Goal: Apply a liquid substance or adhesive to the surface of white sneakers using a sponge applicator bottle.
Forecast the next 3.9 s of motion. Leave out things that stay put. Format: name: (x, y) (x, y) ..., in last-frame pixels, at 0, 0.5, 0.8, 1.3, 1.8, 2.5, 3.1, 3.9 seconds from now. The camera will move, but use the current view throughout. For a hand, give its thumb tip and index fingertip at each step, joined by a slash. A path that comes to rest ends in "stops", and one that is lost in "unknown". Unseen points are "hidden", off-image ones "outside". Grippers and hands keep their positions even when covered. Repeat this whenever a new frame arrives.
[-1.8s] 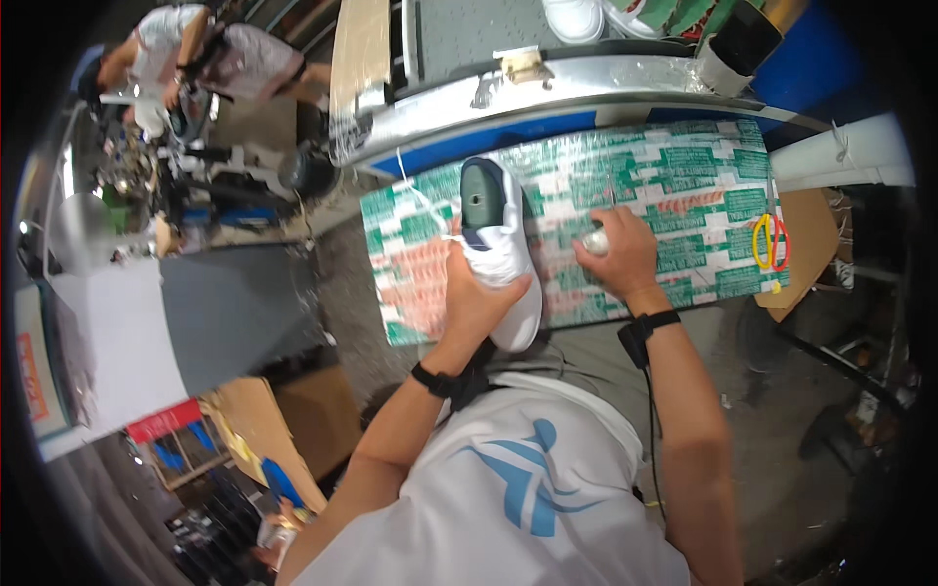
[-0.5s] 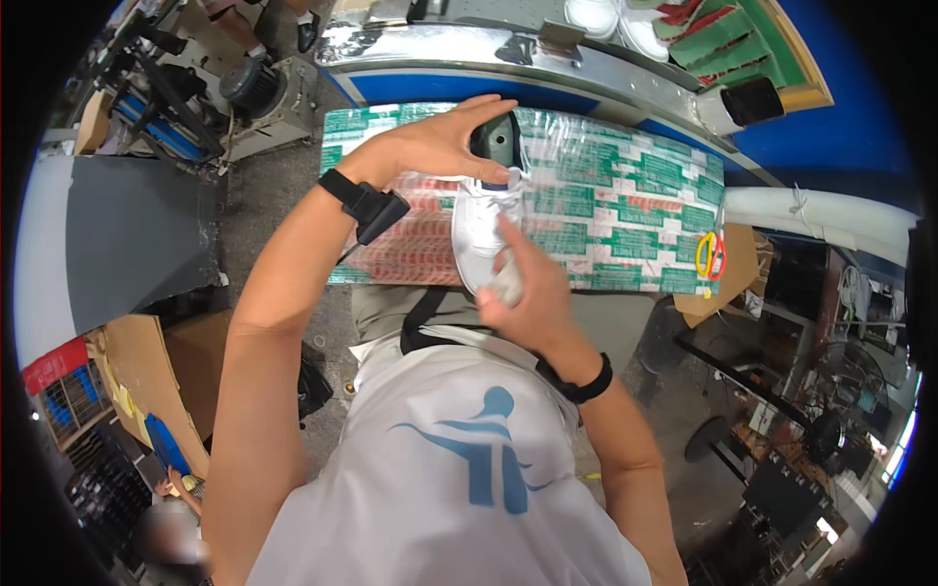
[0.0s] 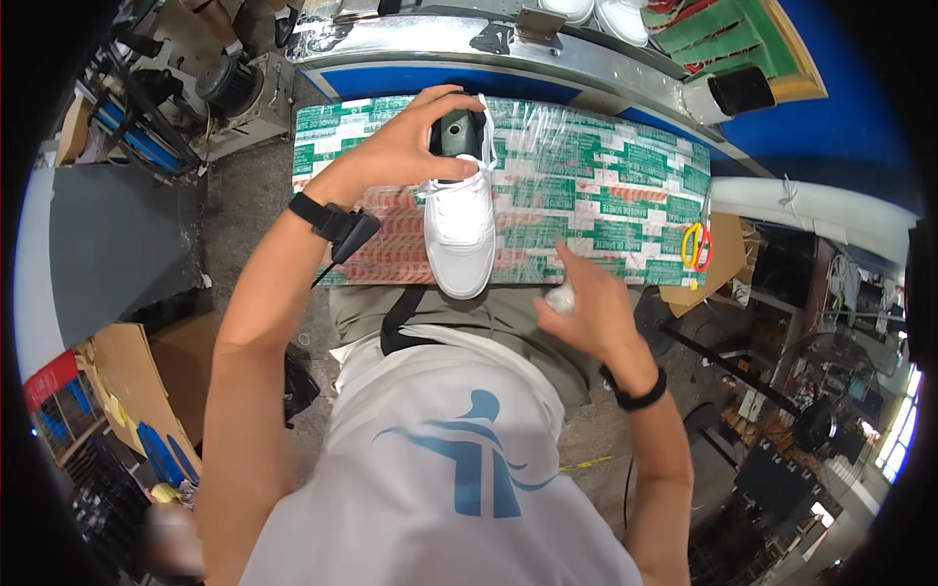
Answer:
white-handled lace hook tool: (561, 296) (514, 266) (576, 338) (508, 262) (510, 366) (485, 345) (485, 333) (458, 268)
white sneaker on green last: (460, 205) (465, 207) (464, 209) (465, 208) (465, 206) (467, 207) (470, 210) (428, 185)
left hand: (470, 173)/(485, 111) (483, 174)/(497, 116) (480, 169)/(494, 108) (482, 172)/(491, 109) (487, 173)/(497, 112) (484, 174)/(496, 111) (485, 180)/(497, 115) (407, 183)/(390, 152)
right hand: (531, 298)/(557, 227) (495, 284)/(512, 204) (548, 360)/(558, 282) (480, 278)/(508, 203) (482, 377)/(494, 298) (451, 357)/(479, 329) (456, 342)/(482, 319) (437, 274)/(462, 215)

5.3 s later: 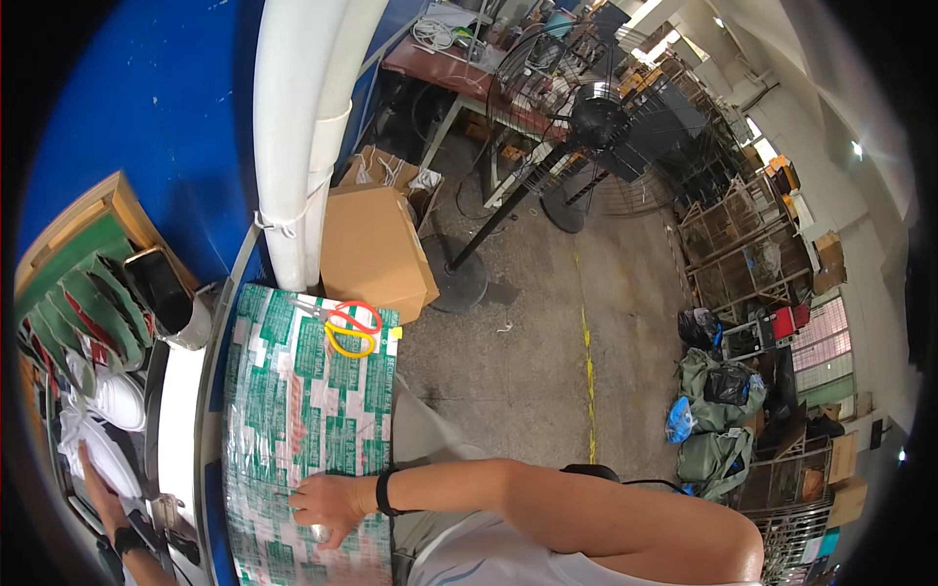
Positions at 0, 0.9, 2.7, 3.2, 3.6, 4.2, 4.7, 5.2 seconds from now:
white-handled lace hook tool: (319, 527) (323, 487) outside outside (377, 579) (428, 583) outside (415, 572)
white sneaker on green last: (103, 454) (326, 552) (311, 553) (319, 552) (328, 550) (344, 556) stops
left hand: (79, 460)/(83, 451) (316, 575)/(304, 580) (307, 585)/(243, 557) (308, 585)/(245, 562) (316, 572)/(250, 553) (321, 578)/(276, 562) outside/(275, 582) (317, 585)/(275, 579)
right hand: (324, 547)/(311, 519) (319, 498)/(304, 487) outside outside outside/(322, 574) outside/(365, 584) outside (429, 581)/(357, 574)

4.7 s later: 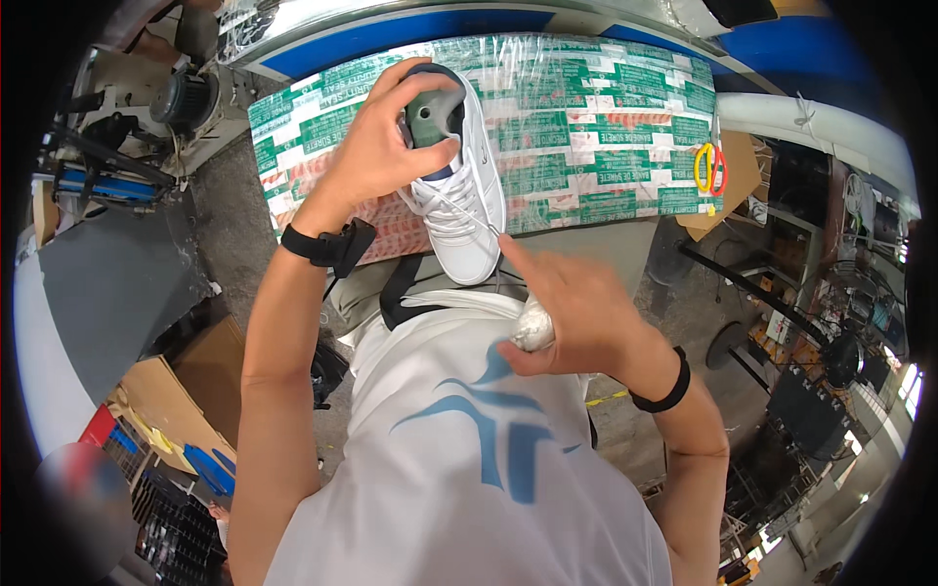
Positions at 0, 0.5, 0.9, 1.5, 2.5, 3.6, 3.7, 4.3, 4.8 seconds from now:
white-handled lace hook tool: (532, 324) (521, 272) (531, 340) (561, 266) (508, 267) (447, 276) (437, 272) (455, 300) (493, 305)
left hand: (444, 146)/(453, 89) (462, 146)/(463, 88) (478, 146)/(478, 90) (479, 149)/(478, 89) (476, 145)/(478, 87) (485, 145)/(478, 89) (482, 144)/(474, 90) (478, 149)/(477, 92) (467, 152)/(472, 83)
right hand: (506, 343)/(506, 237) (493, 293)/(504, 198) (504, 365)/(510, 261) (536, 291)/(539, 209) (485, 280)/(500, 192) (431, 290)/(448, 259) (422, 297)/(444, 269) (443, 317)/(468, 290) (478, 319)/(498, 292)

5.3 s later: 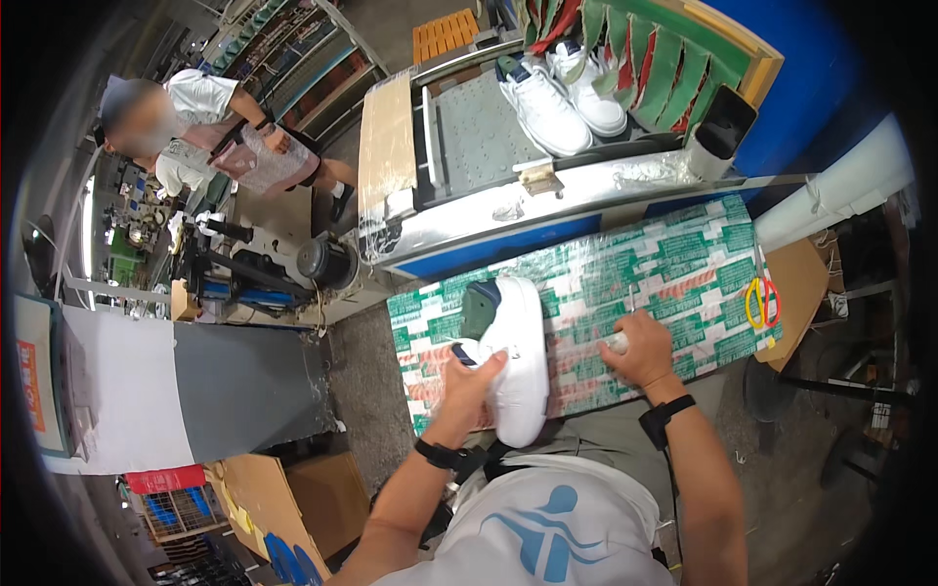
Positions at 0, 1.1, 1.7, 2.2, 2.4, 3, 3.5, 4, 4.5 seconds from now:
white-handled lace hook tool: (619, 341) (600, 354) (604, 341) (595, 344) (596, 344) (608, 339) (624, 331) (573, 354) (530, 409)
white sneaker on green last: (507, 352) (423, 123) (423, 123) (423, 123) (423, 123) hidden hidden hidden hidden
white sneaker on green last: (544, 107) (545, 98) (586, 95) (589, 101) (577, 101) (453, 176) (486, 356) (522, 351) (497, 363)
left hand: (497, 353)/(487, 338) (524, 83)/(524, 94) (581, 158)/(553, 91) (578, 125)/(584, 67) (557, 129)/(574, 85) (409, 193)/(348, 150) (485, 419)/(440, 383) (527, 400)/(508, 376) (517, 333)/(488, 275)
right hand: (603, 348)/(620, 335) (585, 357)/(608, 344) (589, 345)/(612, 334) (578, 348)/(604, 335) (580, 347)/(605, 334) (593, 342)/(613, 331) (604, 329)/(621, 322) (565, 373)/(579, 336) (524, 413)/(510, 355)

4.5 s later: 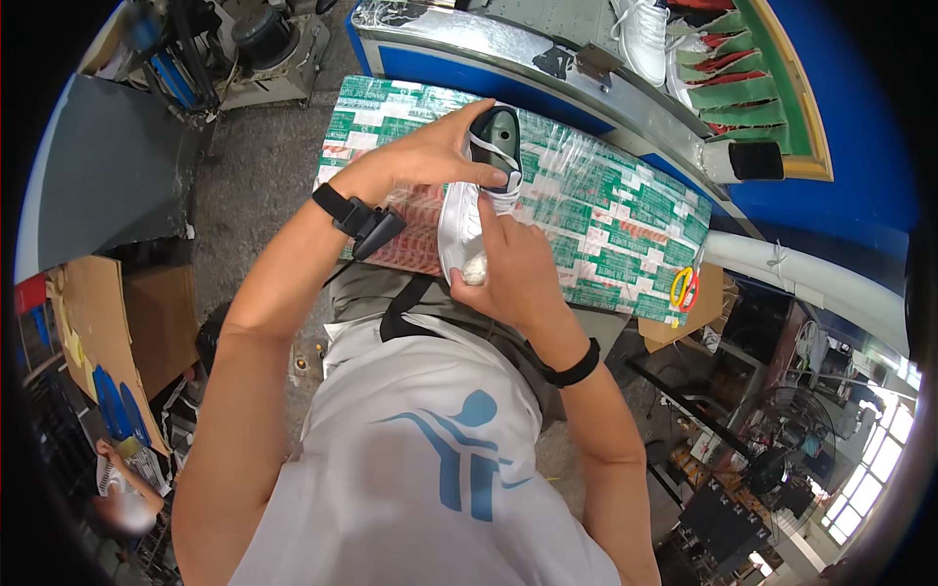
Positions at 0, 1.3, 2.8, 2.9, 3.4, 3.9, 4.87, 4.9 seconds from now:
white-handled lace hook tool: (476, 267) (533, 270) (500, 340) (489, 326) (456, 276) (465, 287) (486, 311) (490, 310)
right hand: (462, 269)/(484, 197) (501, 287)/(525, 213) (471, 347)/(510, 264) (461, 329)/(502, 243) (434, 289)/(473, 210) (442, 289)/(482, 211) (474, 327)/(493, 289) (477, 321)/(495, 281)

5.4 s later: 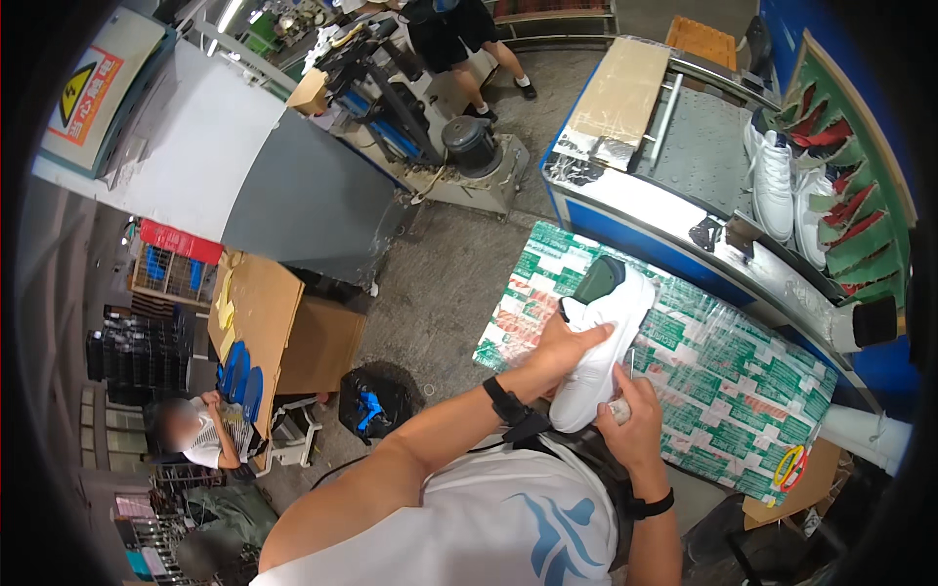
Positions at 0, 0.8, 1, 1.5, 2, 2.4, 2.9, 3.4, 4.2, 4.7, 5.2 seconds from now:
white-handled lace hook tool: (620, 407) (665, 401) (665, 401) (666, 400) (697, 390) (648, 435) (620, 425) (640, 446) (635, 470) (639, 524) (660, 423)
white sneaker on green last: (601, 340) (618, 96) (618, 96) (618, 96) (618, 96) hidden hidden hidden hidden hidden hidden
white sneaker on green last: (771, 179) (771, 179) (771, 184) (801, 197) (634, 369) (641, 374) (641, 364) (641, 370) stops
left hand: (608, 330)/(599, 312) (690, 124)/(682, 76) (772, 168)/(739, 150) (791, 165)/(783, 167) (651, 379)/(624, 323) (623, 329)/(619, 339) (664, 352)/(672, 280) (665, 357)/(667, 272) (657, 350)/(675, 283) stops
right hand: (598, 409)/(622, 368) (654, 398)/(676, 387) (653, 395)/(676, 389) (655, 396)/(677, 389) (683, 386)/(714, 362) (634, 431)/(681, 384) (598, 419)/(640, 369) (601, 456)/(641, 399) (612, 466)/(658, 412) (619, 531)/(653, 468) (636, 426)/(664, 381)

